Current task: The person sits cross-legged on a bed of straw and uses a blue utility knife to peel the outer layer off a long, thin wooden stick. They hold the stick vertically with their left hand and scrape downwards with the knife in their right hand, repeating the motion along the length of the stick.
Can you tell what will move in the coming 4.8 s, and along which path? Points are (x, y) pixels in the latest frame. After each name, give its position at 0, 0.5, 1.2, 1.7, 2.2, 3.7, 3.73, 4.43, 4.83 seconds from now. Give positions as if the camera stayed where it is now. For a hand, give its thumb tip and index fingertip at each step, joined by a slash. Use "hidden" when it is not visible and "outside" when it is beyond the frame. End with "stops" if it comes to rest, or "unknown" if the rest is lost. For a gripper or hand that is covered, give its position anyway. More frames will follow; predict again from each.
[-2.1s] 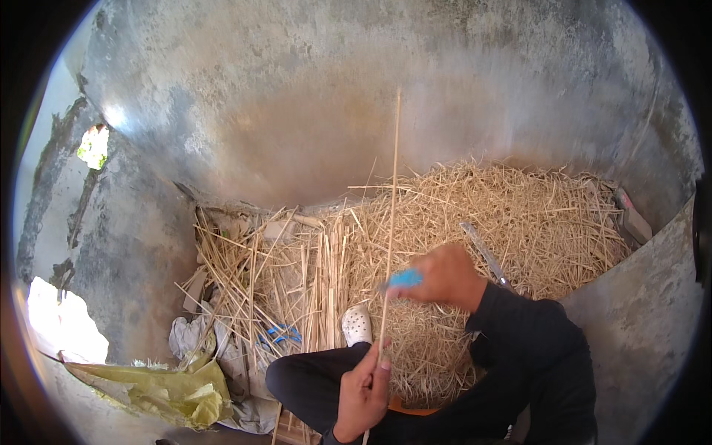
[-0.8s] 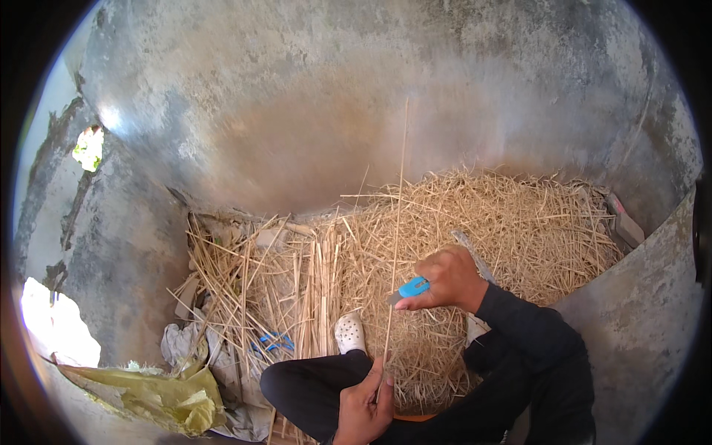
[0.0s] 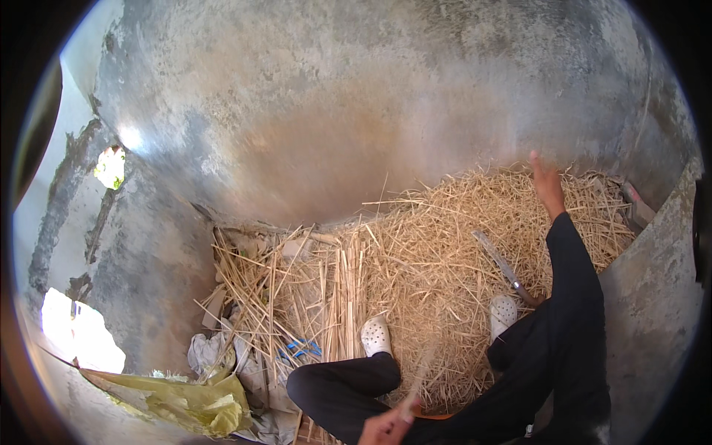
long thin wooden stick: (429, 354) (413, 274) (399, 269) (404, 264) (397, 265) (398, 269) (393, 266) (420, 274) (397, 279)
blue utility knife: (436, 270) (442, 261) (422, 290) (422, 279) (409, 303) (417, 294) (409, 313) (446, 252) (419, 266)
left hand: (408, 414)/(412, 398) (396, 361)/(413, 354) (384, 360)/(404, 353) (383, 357)/(408, 360) (380, 357)/(401, 361) (390, 364)/(410, 370) (388, 365)/(407, 369) (403, 368)/(419, 381) (388, 374)/(406, 376)
right hand: (530, 153)/(534, 179) (426, 276)/(460, 269) (409, 315)/(440, 291) (407, 297)/(441, 281) (398, 324)/(433, 302) (405, 314)/(437, 299) (403, 322)/(435, 303) (426, 280)/(455, 272) (401, 294)/(431, 280)

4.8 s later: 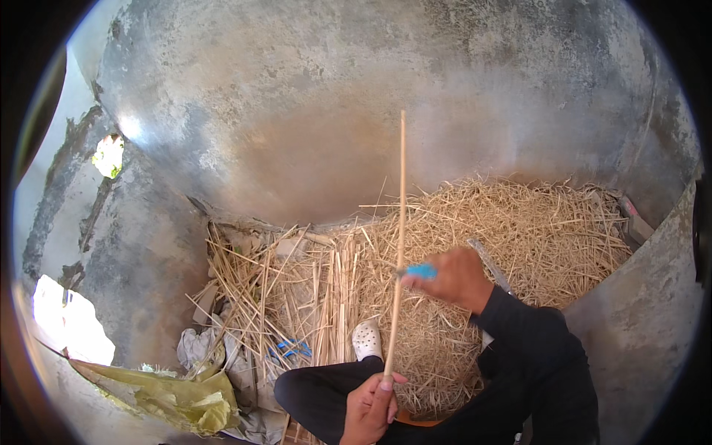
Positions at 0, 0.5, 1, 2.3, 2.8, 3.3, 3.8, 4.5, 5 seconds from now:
long thin wooden stick: (398, 284) (423, 289) (418, 286) (442, 274) (424, 270) (397, 268) (402, 278) (416, 279) (417, 288)
blue utility knife: (421, 271) (444, 248) (439, 261) (461, 242) (446, 258) (411, 324) (425, 280) (435, 281) (437, 269)
left hand: (383, 379)/(401, 381) (401, 383)/(414, 386) (406, 392)/(413, 388) (409, 366)/(423, 363) (405, 348)/(419, 344) (394, 353)/(395, 336) (395, 365)/(390, 343) (406, 368)/(400, 345) (410, 375)/(404, 356)
right hand: (401, 298)/(431, 286) (421, 275)/(454, 270) (427, 269)/(453, 267) (438, 246)/(441, 268) (429, 280)/(461, 276) (405, 330)/(439, 310) (407, 305)/(442, 292) (417, 307)/(450, 289) (426, 284)/(456, 276)

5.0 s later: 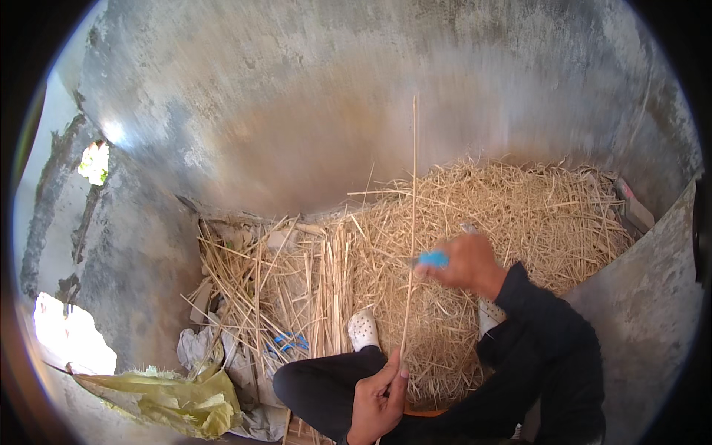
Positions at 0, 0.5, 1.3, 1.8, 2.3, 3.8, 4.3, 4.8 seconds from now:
long thin wooden stick: (411, 280) (423, 296) (431, 286) (427, 276) (399, 279) (404, 281) (388, 282) (403, 282)
blue utility knife: (432, 259) (453, 237) (458, 203) (459, 129) (480, 184) (450, 151) (482, 152) (439, 157)
left hand: (406, 372)/(400, 352) (404, 402)/(407, 385) (407, 404)/(407, 389) (404, 395)/(402, 379) (390, 389)/(391, 376) (381, 403)/(378, 384) stops
right hand: (420, 276)/(451, 266) (440, 248)/(471, 249) (440, 214)/(469, 215) (446, 131)/(477, 139) (476, 171)/(496, 189) (435, 151)/(470, 170) (464, 147)/(488, 166) (425, 159)/(455, 168)

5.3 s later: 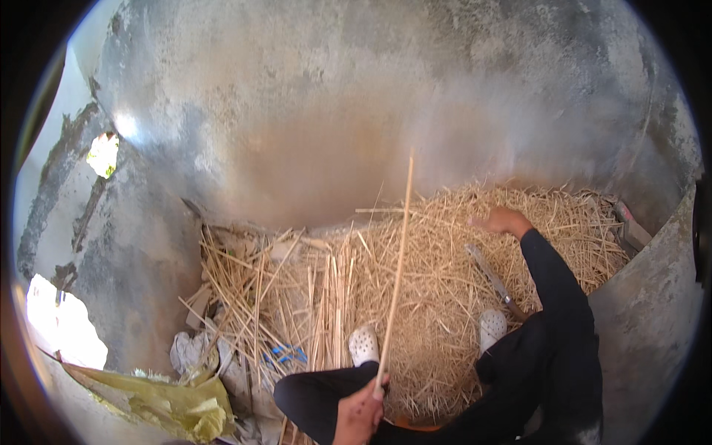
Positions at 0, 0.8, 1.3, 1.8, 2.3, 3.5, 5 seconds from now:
long thin wooden stick: (396, 291) (401, 289) (399, 289) (389, 292) (388, 296) (446, 299) (385, 301)
blue utility knife: (437, 207) (423, 264) (418, 264) (400, 329) (404, 303) (468, 177) (400, 306)
left hand: (379, 392)/(382, 379) (394, 384)/(392, 366) (395, 392)/(392, 376) (390, 389)/(383, 372) (393, 390)/(388, 372) (421, 419)/(422, 418) (379, 386)/(392, 370)
right hand: (465, 213)/(487, 215) (404, 303)/(439, 289) (403, 287)/(436, 278) (393, 329)/(427, 309) (398, 309)/(430, 293) (456, 174)/(478, 191) (395, 303)/(426, 290)

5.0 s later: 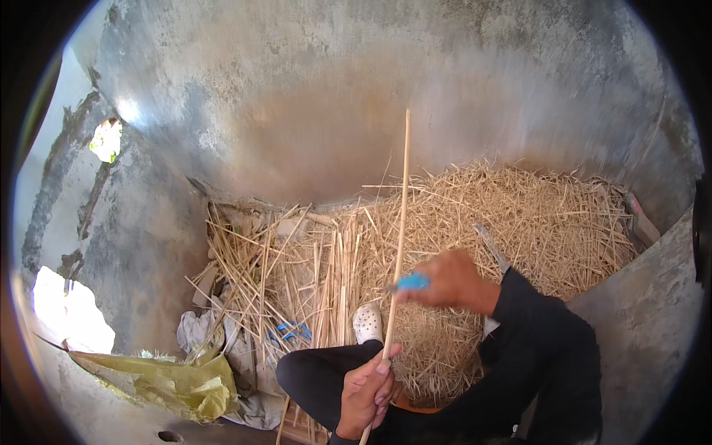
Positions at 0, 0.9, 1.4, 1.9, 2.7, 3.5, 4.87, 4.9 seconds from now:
long thin wooden stick: (397, 276) (409, 269) (444, 273) (404, 238) (351, 222) (417, 258) (431, 270) (429, 271)
blue utility knife: (413, 283) (425, 258) (468, 170) (457, 197) (412, 212) (430, 275) (456, 225) (452, 236)
left hand: (385, 364)/(400, 348) (400, 375)/(403, 353) (420, 390)/(422, 371) (393, 312)/(405, 295) (314, 245)/(322, 223) (397, 331)/(407, 339) (398, 366)/(404, 375) (397, 366)/(404, 375)
right hand: (408, 279)/(441, 267) (420, 257)/(451, 252) (456, 170)/(481, 183) (444, 192)/(460, 218) (423, 222)/(430, 216) (418, 284)/(455, 267) (443, 238)/(470, 238) (440, 252)/(467, 248)

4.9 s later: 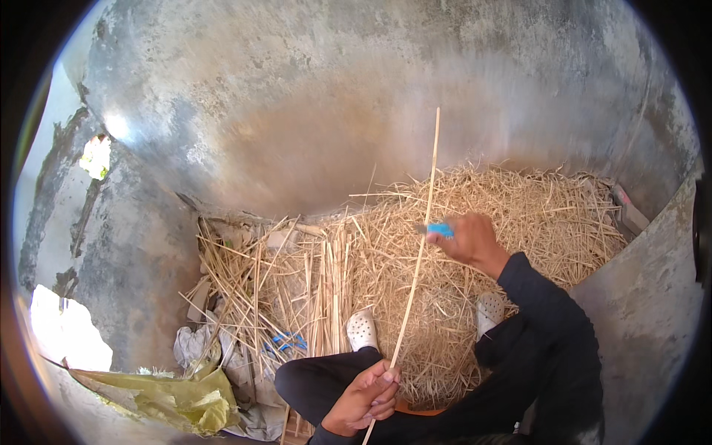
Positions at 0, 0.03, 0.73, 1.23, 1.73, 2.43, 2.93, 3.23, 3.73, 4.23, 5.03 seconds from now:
long thin wooden stick: (416, 276) (414, 277) (444, 300) (392, 263) (399, 269) (403, 266) (413, 275) (375, 282) (391, 265) stops
blue utility knife: (439, 230) (436, 241) (529, 172) (427, 261) (423, 266) (427, 212) (442, 181) (503, 187) (419, 294) (404, 297) (485, 170)
left hand: (391, 371)/(398, 379) (390, 371)/(397, 379) (378, 432)/(380, 436) (383, 337)/(390, 345) (388, 345)/(401, 354) (394, 350)/(405, 359) (392, 383)/(398, 396) (359, 409)/(366, 415) (380, 375)/(389, 383) (382, 373)/(390, 378) (374, 380)/(381, 388)
right hand: (427, 244)/(454, 242) (424, 258)/(452, 252) (519, 164)/(531, 183) (415, 275)/(443, 263) (408, 292)/(442, 265) (414, 230)/(450, 218) (436, 184)/(461, 179) (489, 179)/(508, 198) (405, 322)/(442, 298) (393, 309)/(428, 285) (471, 153)/(484, 178)

